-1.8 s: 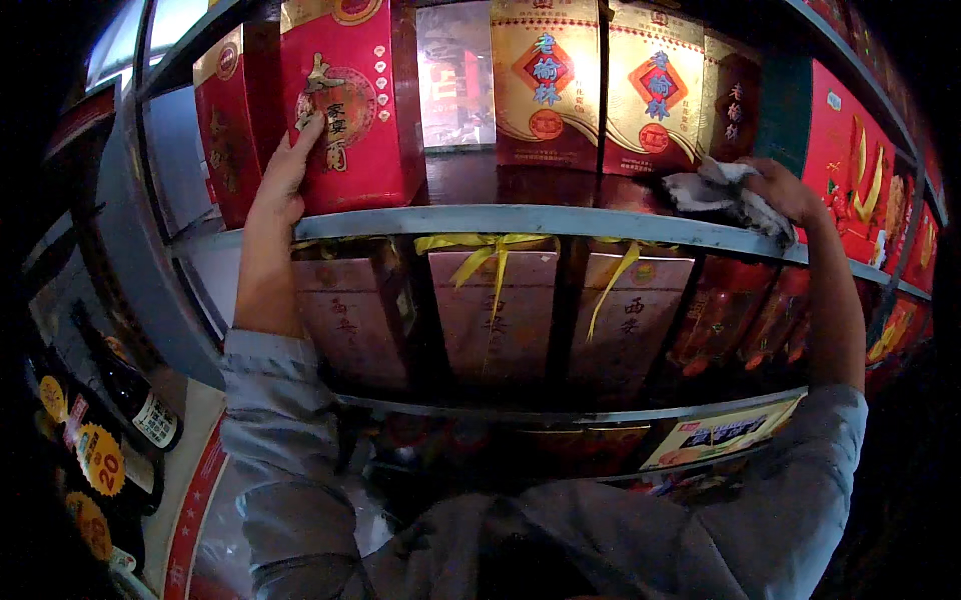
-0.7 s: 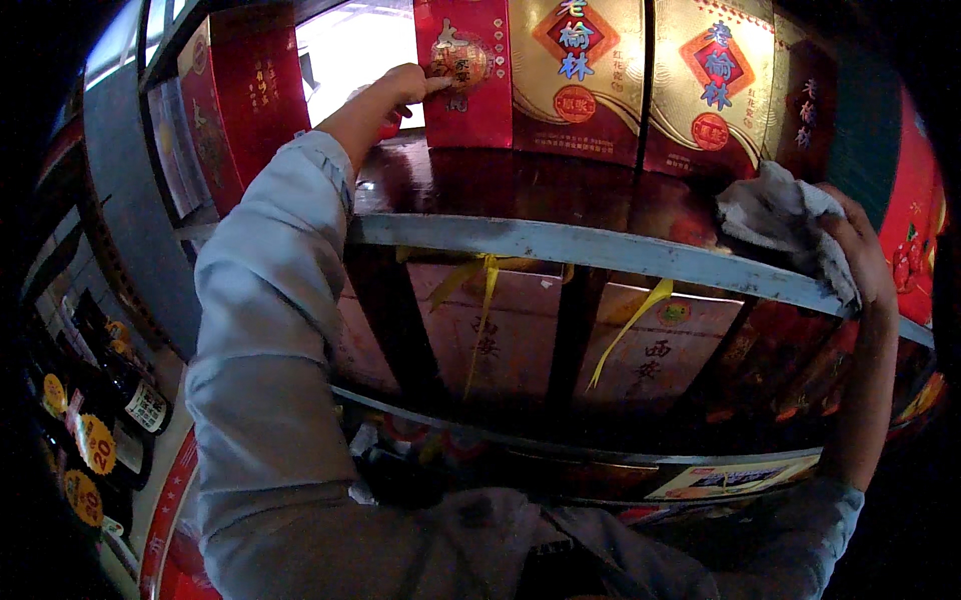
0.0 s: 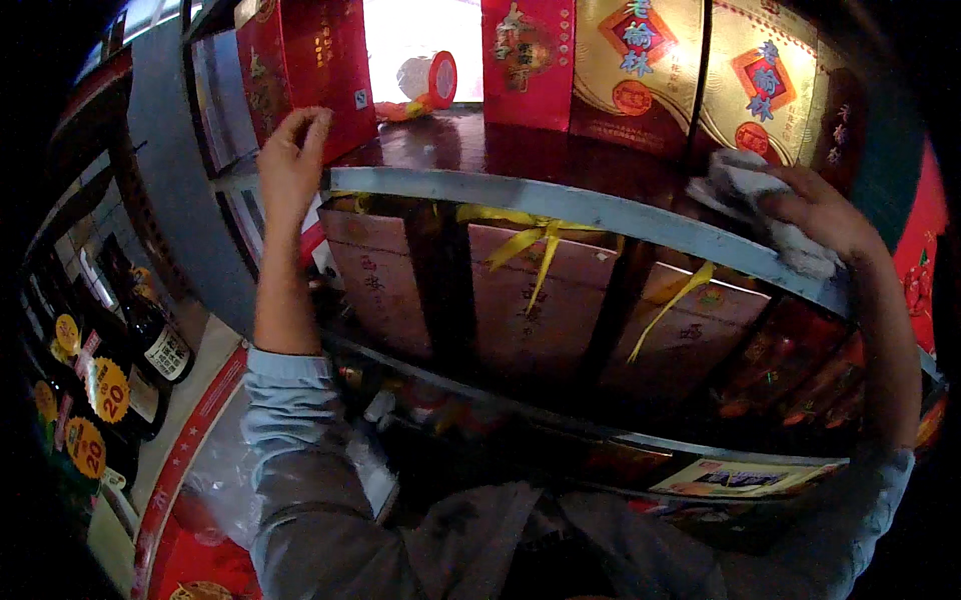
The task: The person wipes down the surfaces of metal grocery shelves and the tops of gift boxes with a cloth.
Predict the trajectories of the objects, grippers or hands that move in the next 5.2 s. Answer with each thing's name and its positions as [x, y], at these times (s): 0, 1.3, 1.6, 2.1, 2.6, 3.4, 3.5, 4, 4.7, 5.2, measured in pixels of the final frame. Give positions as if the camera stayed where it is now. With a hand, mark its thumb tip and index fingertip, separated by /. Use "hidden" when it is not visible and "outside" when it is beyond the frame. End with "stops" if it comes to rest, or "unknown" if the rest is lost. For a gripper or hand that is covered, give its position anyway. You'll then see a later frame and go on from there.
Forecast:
grey cleaning cloth: [758, 202] [433, 131] [433, 131] [433, 131] [433, 131] [433, 131] [433, 131] [474, 119] [442, 122] [445, 132]
clear plastic candy jar with red lid: [413, 82] hidden hidden [441, 41] [637, 39] [689, 112] [698, 84] stops
left hand: [323, 117]/[322, 115] [366, 166]/[360, 159] [367, 168]/[363, 159] [367, 170]/[359, 162] [351, 167]/[350, 161] [344, 168]/[342, 166] [344, 168]/[342, 166] [361, 171]/[352, 168] [365, 190]/[355, 178] [352, 174]/[349, 167]
right hand: [771, 209]/[751, 178] [430, 38]/[459, 51] [423, 43]/[424, 68] [429, 20]/outside outside [590, 23]/outside [468, 72]/[458, 28] [434, 134]/[437, 119] [390, 125]/[390, 120] [409, 140]/[404, 127]

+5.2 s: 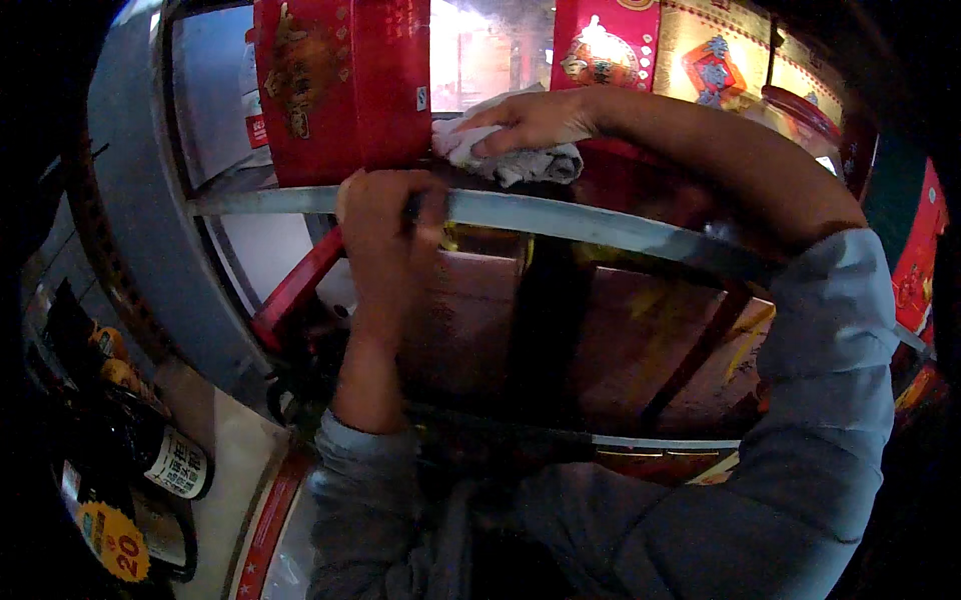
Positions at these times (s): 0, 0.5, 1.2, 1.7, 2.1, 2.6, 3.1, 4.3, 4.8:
grey cleaning cloth: [508, 150] [669, 187] [709, 204] [672, 198] [482, 156] [349, 154] [250, 172] [364, 157] [523, 160]
red liquor box with gold top: [342, 82] [340, 71] [477, 65] [491, 61] stops
left hand: [436, 198]/[430, 187] [326, 99]/[246, 101] [480, 133]/[427, 69] [589, 198]/[574, 160] [452, 199]/[438, 188] [471, 207]/[457, 186] [468, 244]/[444, 190] [452, 205]/[450, 185] [432, 197]/[431, 185]
right hand: [480, 157]/[459, 139] [713, 223]/[669, 197] [760, 246]/[728, 216] [710, 225]/[666, 191] [417, 155]/[414, 137] [308, 174]/[319, 154] [213, 191]/[221, 173] [366, 168]/[342, 156] [529, 178]/[486, 161]

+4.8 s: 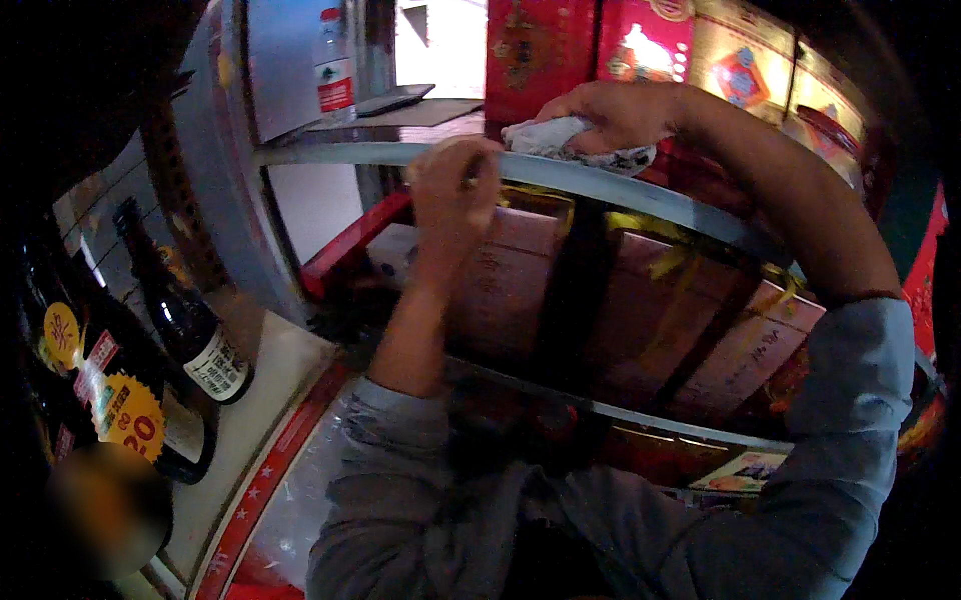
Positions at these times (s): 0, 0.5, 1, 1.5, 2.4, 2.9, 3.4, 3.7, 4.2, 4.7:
grey cleaning cloth: [568, 142] [701, 144] [689, 189] [788, 252] [886, 316] [842, 240] [564, 110] [414, 125] [663, 118] [730, 151]
clear plastic candy jar with red lid: [826, 147] [826, 147] [826, 147] [826, 147] [844, 203] [800, 140] [461, 19] [332, 72] [315, 92] [309, 91]
left hand: [489, 162]/[490, 152] [481, 150]/[480, 149] [472, 149]/[471, 148] [462, 146]/[460, 142] [854, 160]/[808, 141] [828, 133]/[730, 17] outside [346, 74]/[297, 45] [316, 77]/[304, 76] [492, 33]/[454, 45]
right hand: [571, 155]/[536, 139] [679, 115]/[651, 94] [649, 213]/[619, 180] [831, 281]/[814, 257] [886, 282]/[885, 238] [835, 194]/[820, 156] [503, 43]/[493, 26] [371, 108]/[365, 71] [612, 79]/[590, 62] [576, 91]/[594, 84]

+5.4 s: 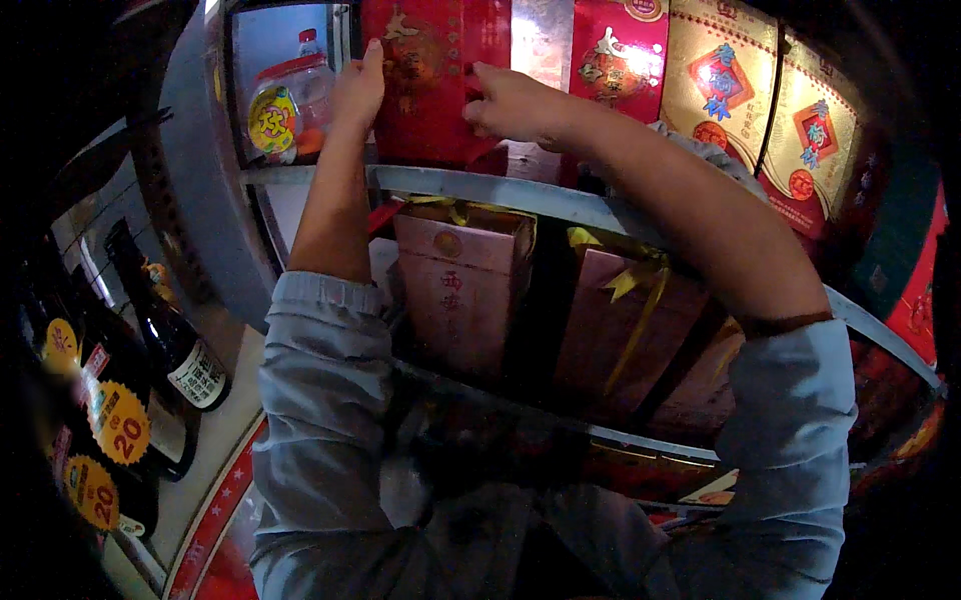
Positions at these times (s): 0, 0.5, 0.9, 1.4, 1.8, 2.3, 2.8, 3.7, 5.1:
grey cleaning cloth: [706, 154] [706, 154] [706, 154] [671, 193] [805, 234] hidden hidden [854, 265] [854, 265]
red liquor box with gold top: [617, 67] [617, 67] [617, 67] [617, 67] [617, 67] [623, 69] [610, 72] [571, 65] [542, 56]
red liquor box with gold top: [432, 78] [411, 74] [416, 51] [422, 55] [429, 38] stops
left hand: [380, 39]/[368, 68] [354, 62]/[338, 80] [388, 70]/[346, 68] [421, 80]/[347, 52] [607, 59]/[535, 19] [583, 100]/[545, 47] [555, 77]/[533, 49] [546, 21]/[481, 49] [498, 85]/[445, 90]
right hand: [468, 110]/[470, 91] [446, 123]/[452, 69] [480, 124]/[473, 75] [646, 199]/[619, 151] [801, 240]/[789, 189] [669, 138]/[670, 136] [634, 125]/[636, 129] [639, 146]/[616, 111] [594, 146]/[594, 101]

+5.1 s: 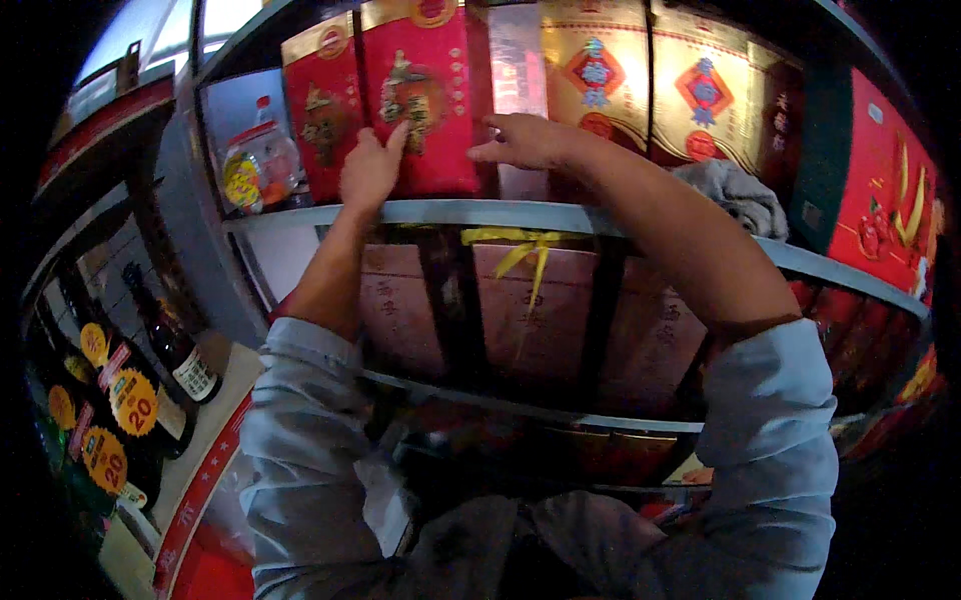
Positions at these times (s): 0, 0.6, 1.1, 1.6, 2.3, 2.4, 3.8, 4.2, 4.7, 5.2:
grey cleaning cloth: [736, 195] [736, 195] [736, 195] [736, 195] [736, 195] [736, 195] [740, 193] [761, 212] [835, 240] [817, 241]
red liquor box with gold top: [423, 99] [508, 78] stops
gold liquor box with red diamond: [595, 78] [600, 83] [606, 87] [588, 82] [579, 82] [575, 81] [578, 79] [593, 80] [614, 81] [614, 81]
left hand: [399, 129]/[365, 139] [578, 111]/[542, 98] [566, 116]/[556, 112] [555, 98]/[538, 101] [528, 149]/[514, 137] [526, 149]/[511, 136] [495, 127]/[464, 91] [484, 127]/[468, 99] [486, 129]/[470, 92] [693, 139]/[664, 100]
right hand: [478, 161]/[482, 123] [648, 122]/[646, 113] [634, 114]/[642, 118] [631, 116]/[631, 104] [625, 129]/[641, 103] [624, 129]/[639, 100] [719, 207]/[718, 169] [756, 213]/[733, 196] [805, 220]/[784, 199] [770, 192]/[756, 173]

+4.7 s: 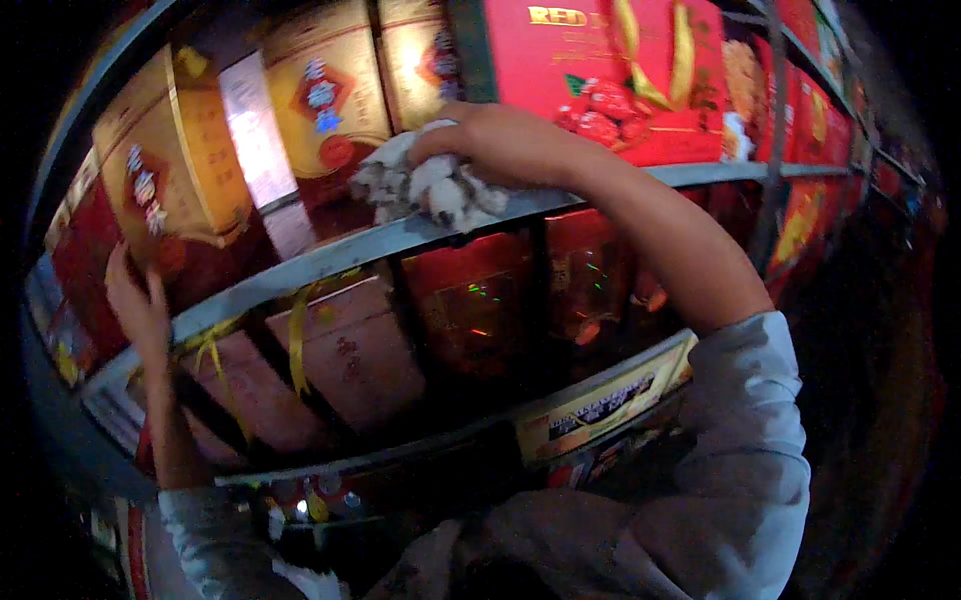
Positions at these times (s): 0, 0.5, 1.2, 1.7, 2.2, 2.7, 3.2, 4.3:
grey cleaning cloth: [425, 183] [431, 193] [376, 202] [376, 202] [376, 202] [376, 202] [376, 202] [486, 143]
gold liquor box with red diamond: [324, 108] [324, 108] [334, 105] [300, 115] [282, 120] [272, 129] [254, 135] [230, 134]
left hand: [144, 269]/[123, 247] [301, 161]/[274, 136] [314, 136]/[314, 143] [273, 184]/[256, 171] [269, 209]/[220, 178] [257, 212]/[207, 178] [247, 217]/[197, 183] [412, 52]/[374, 54]
right hand: [467, 162]/[415, 159] [396, 162]/[392, 146] [375, 134]/[392, 137] [351, 130]/[382, 105] [328, 138]/[356, 130] [323, 182]/[324, 153] [313, 196]/[321, 154] [526, 133]/[507, 92]

